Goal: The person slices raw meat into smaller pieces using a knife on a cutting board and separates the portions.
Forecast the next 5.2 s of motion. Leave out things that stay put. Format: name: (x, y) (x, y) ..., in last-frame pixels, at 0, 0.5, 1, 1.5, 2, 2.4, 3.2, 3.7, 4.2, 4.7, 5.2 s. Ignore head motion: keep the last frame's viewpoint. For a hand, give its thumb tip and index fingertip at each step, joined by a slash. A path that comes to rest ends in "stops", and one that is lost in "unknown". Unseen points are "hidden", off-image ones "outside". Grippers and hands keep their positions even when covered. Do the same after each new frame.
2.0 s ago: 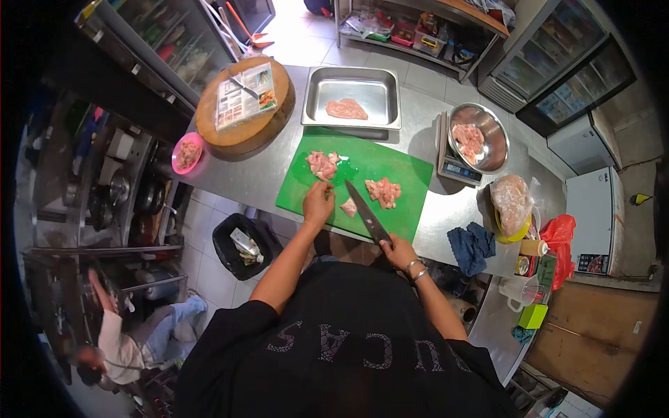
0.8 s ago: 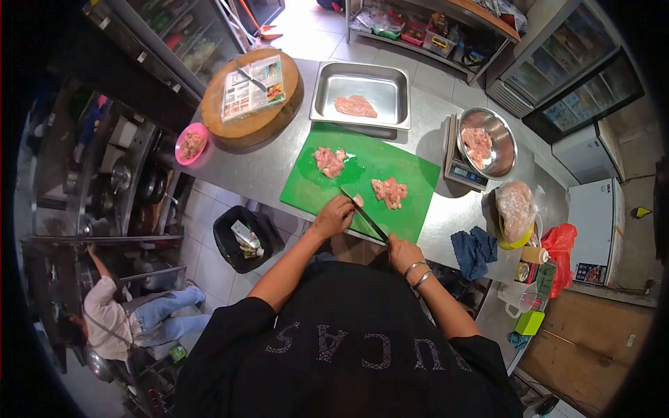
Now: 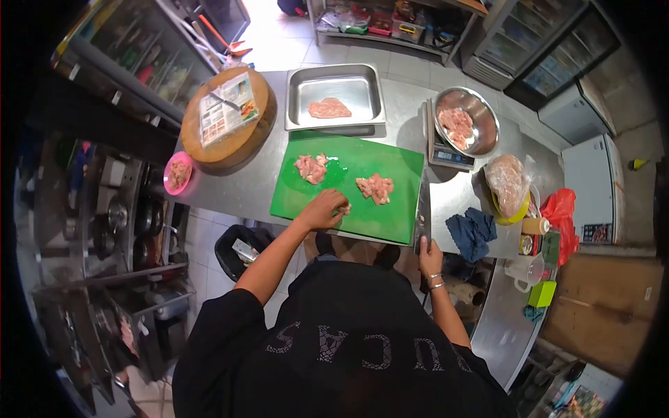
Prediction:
large kitchen knife: (423, 212) (438, 284) (353, 226) (348, 202) (377, 204) (432, 238) (421, 269) (365, 215) (354, 217) (351, 215) (350, 222)
left hand: (340, 214)/(346, 206) (345, 208)/(344, 204) (341, 209)/(347, 203) (337, 212)/(342, 207) (316, 172)/(320, 166) (320, 181)/(319, 176) (332, 174)/(331, 173) (340, 198)/(338, 190) (333, 208)/(338, 202) stops
right hand: (422, 238)/(422, 247) (422, 307)/(421, 313) (357, 262)/(362, 264) (350, 237)/(356, 236) (382, 241)/(388, 238) (422, 270)/(434, 262) (412, 289)/(405, 297) (372, 245)/(376, 259) (367, 252)/(372, 255) (365, 253)/(368, 253) (362, 255)/(367, 256)

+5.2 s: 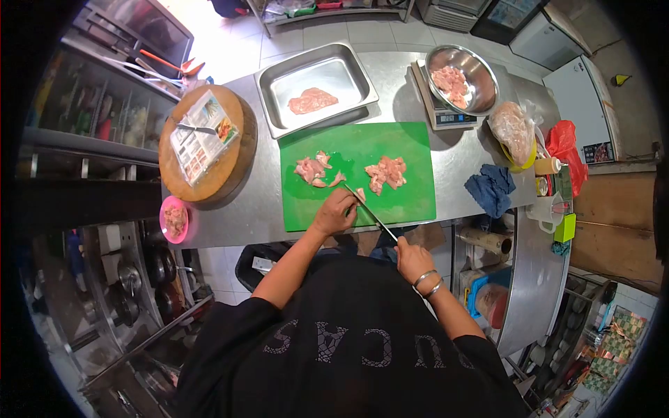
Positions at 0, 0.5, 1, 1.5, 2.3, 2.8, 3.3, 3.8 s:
large kitchen knife: (374, 216) (392, 203) (376, 214) (371, 224) (360, 220) (381, 211) (366, 201) (358, 204)
left hand: (353, 207)/(355, 202) (347, 199)/(356, 193) (357, 210)/(354, 205) (351, 209)/(354, 205) (323, 181)/(319, 176) (357, 206)/(358, 202) (356, 203)/(355, 201) (350, 204)/(352, 199)
right hand: (396, 247)/(402, 246) (404, 243)/(408, 245) (393, 250)/(398, 253) (388, 257)/(394, 258) (384, 250)/(391, 250) (399, 247)/(405, 248) (387, 237)/(390, 236) (379, 239)/(383, 237)

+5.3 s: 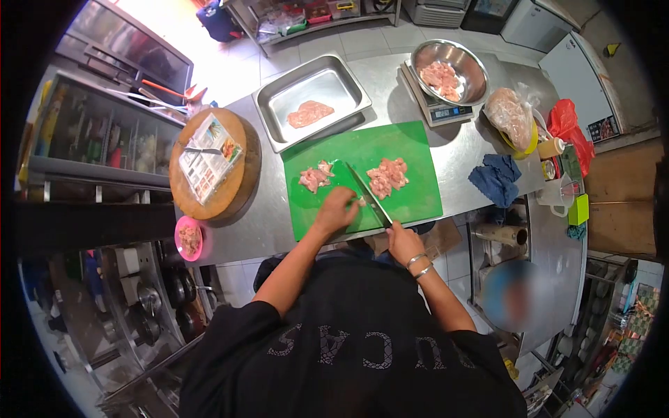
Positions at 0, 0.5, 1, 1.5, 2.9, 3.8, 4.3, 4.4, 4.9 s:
large kitchen knife: (371, 196) (384, 204) (374, 213) (384, 200) (377, 217) (356, 203) (385, 217) (382, 211) (385, 204)
raw meat strip: hidden (336, 170) (351, 194) (353, 193) (355, 204) (352, 203) (350, 200) (347, 201) hidden
left hand: (355, 202)/(354, 197) (338, 171)/(332, 171) (339, 206)/(344, 200) (351, 198)/(353, 193) (357, 212)/(353, 207) (351, 208)/(351, 204) (345, 210)/(343, 202) (345, 216)/(341, 204) (316, 181)/(308, 176)
right hand: (387, 232)/(393, 231) (403, 236)/(409, 238) (397, 242)/(403, 244) (405, 236)/(411, 237) (399, 250)/(405, 251) (375, 237)/(379, 235) (407, 256)/(414, 254) (407, 251)/(413, 250) (404, 235)/(411, 238)

